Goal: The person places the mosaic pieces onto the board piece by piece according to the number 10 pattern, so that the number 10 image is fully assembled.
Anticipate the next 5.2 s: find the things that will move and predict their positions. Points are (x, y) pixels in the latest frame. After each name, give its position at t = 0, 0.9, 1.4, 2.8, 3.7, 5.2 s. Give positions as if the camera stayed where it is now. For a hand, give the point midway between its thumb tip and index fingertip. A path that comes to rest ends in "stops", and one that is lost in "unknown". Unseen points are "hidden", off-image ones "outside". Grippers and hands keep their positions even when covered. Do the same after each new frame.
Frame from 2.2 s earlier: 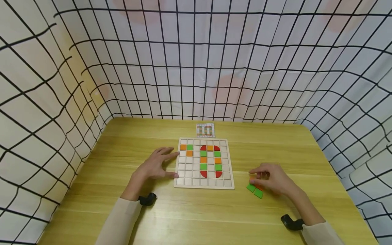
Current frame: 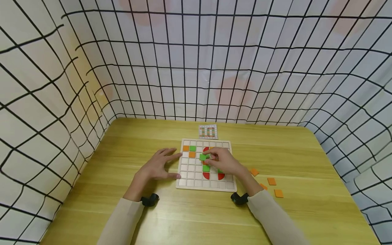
green square tile: (203, 157) (192, 161) stops
orange square tile: (254, 172) (254, 172) (254, 172) (255, 172) (245, 164) (193, 166)
right hand: (206, 158) (196, 161) (200, 159) (256, 170) (247, 165) (196, 167)

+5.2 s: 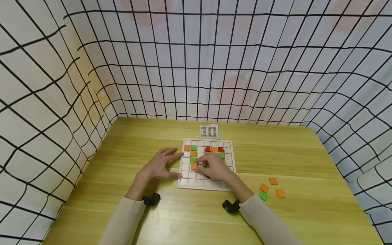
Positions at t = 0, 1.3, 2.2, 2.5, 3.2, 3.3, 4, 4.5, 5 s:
orange square tile: (273, 181) (273, 181) (273, 181) (273, 181) (271, 178) (267, 175) (228, 169) (218, 175) (216, 175)
right hand: (198, 166) (225, 158) (266, 171) (271, 176) (271, 178) (267, 176) (229, 172) (218, 176) (218, 176)

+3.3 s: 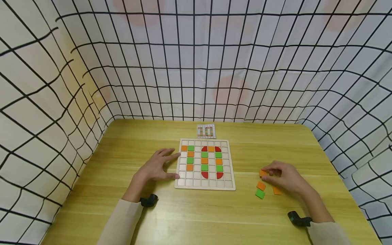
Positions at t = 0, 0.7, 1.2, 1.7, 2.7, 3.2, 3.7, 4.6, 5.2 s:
orange square tile: (263, 174) (225, 168) (214, 174) stops
green square tile: (260, 194) (260, 194) (260, 194) (260, 194) (260, 194) (260, 193) (260, 186) (226, 168) (199, 172)
right hand: (263, 174) (226, 171) (215, 175) (215, 175) (250, 175) (260, 190) (260, 188) (229, 170) (201, 174)

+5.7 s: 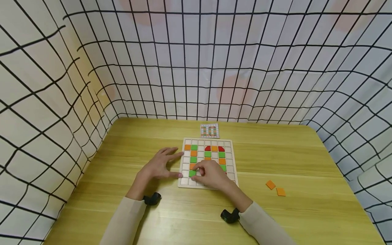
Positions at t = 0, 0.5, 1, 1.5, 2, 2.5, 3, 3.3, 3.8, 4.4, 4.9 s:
orange square tile: (270, 184) (270, 184) (270, 184) (270, 184) (270, 184) (272, 184) (268, 180) (254, 171) (224, 166) (194, 170) (186, 173)
right hand: (194, 174) (197, 172) (222, 166) (247, 168) (262, 176) (271, 182) (267, 180) (253, 172) (223, 168) (194, 171) (186, 173)

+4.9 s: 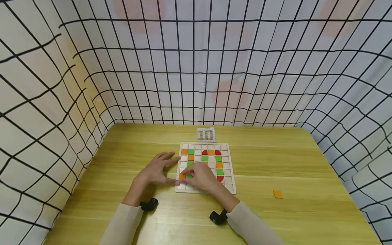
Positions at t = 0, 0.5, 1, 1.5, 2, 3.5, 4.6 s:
orange square tile: (278, 194) (278, 194) (278, 194) hidden hidden (239, 171) (198, 174)
right hand: (182, 177) (184, 177) (209, 170) (249, 171) (269, 184) (240, 172) (199, 174)

